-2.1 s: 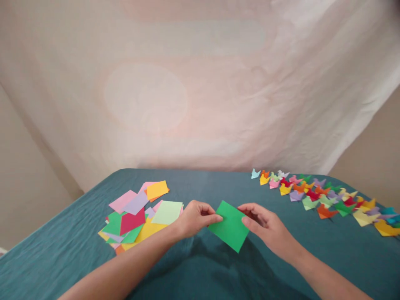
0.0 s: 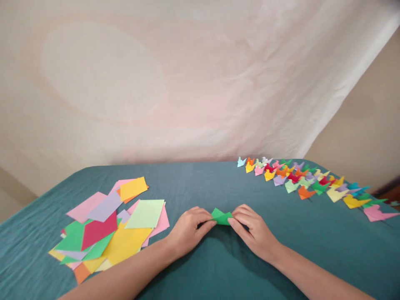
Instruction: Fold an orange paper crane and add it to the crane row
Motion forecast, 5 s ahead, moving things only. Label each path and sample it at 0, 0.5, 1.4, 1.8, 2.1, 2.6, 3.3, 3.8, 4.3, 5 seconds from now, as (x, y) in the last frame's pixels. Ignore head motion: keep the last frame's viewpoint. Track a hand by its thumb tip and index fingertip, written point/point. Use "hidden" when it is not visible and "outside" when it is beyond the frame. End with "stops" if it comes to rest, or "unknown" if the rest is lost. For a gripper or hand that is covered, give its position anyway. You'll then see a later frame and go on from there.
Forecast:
left hand: (216, 223)/(219, 229) (215, 219)/(213, 231) (236, 272)/(229, 226) (238, 276)/(228, 229) stops
right hand: (232, 221)/(233, 232) (231, 217)/(232, 225) (229, 215)/(227, 215) stops

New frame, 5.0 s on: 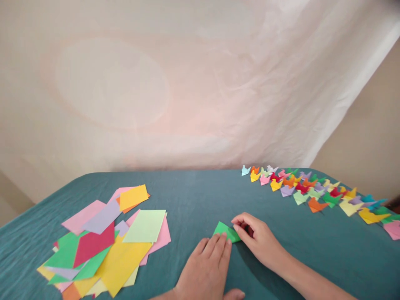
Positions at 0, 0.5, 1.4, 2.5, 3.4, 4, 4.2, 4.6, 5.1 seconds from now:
right hand: (238, 227)/(234, 228) (251, 242)/(230, 238) (250, 253)/(229, 240) (247, 252)/(230, 244) (251, 249)/(238, 244) (259, 245)/(249, 244) (261, 240)/(250, 240) (236, 249)/(229, 247) (239, 255)/(227, 247)

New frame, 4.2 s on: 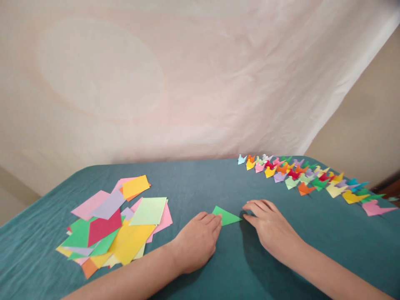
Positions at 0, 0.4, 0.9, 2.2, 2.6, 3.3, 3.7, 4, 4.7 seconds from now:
left hand: (220, 242)/(225, 225) (220, 242)/(226, 225) (205, 219)/(220, 212) (222, 247)/(222, 231) (219, 254)/(214, 234) (204, 223)/(211, 227) (219, 231)/(221, 209) (218, 230)/(222, 208) (219, 230)/(220, 204)
right hand: (252, 219)/(242, 219) (230, 227)/(224, 226) (232, 232)/(222, 226) (233, 229)/(226, 226) (232, 230)/(226, 226) (234, 230)/(226, 225) (235, 224)/(226, 215) (233, 223)/(227, 210) (234, 224)/(226, 219)

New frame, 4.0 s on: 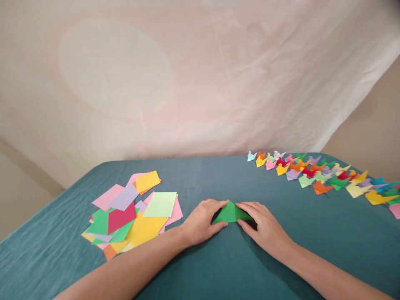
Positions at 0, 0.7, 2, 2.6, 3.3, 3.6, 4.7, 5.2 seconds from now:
left hand: (227, 226)/(231, 204) (228, 225)/(229, 200) (217, 213)/(229, 203) (218, 214)/(228, 203) (220, 213)/(227, 213) (219, 211)/(222, 213) (237, 240)/(240, 211) unknown
right hand: (242, 219)/(236, 206) (244, 220)/(235, 214) (249, 219)/(238, 213) (248, 219)/(238, 213) (242, 220)/(235, 219) (245, 217)/(236, 217) (239, 206)/(243, 213) (240, 205)/(245, 213)

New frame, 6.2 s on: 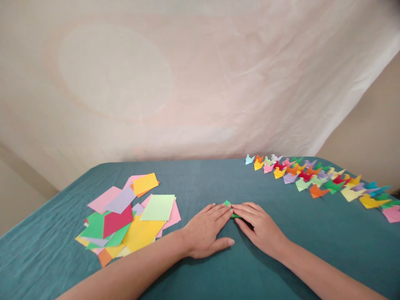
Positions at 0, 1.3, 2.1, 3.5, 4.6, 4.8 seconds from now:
right hand: (239, 220)/(229, 212) (241, 219)/(232, 214) (240, 219)/(232, 214) (238, 227)/(227, 219) (256, 217)/(244, 221) (248, 220)/(234, 215)

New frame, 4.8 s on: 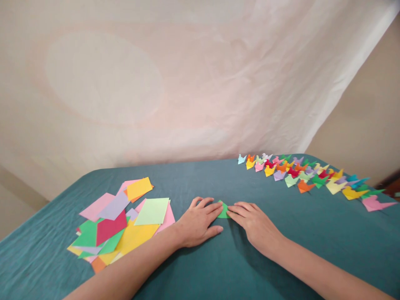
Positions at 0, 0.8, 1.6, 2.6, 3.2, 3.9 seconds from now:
left hand: (223, 229)/(227, 210) (224, 232)/(226, 220) (213, 236)/(206, 224) (216, 222)/(213, 210) (219, 221)/(224, 205) (216, 221)/(228, 220)
right hand: (240, 218)/(227, 214) (233, 220)/(226, 217) (231, 220)/(226, 217) (237, 217)/(238, 220) (246, 212)/(236, 209) (239, 216)/(228, 215)

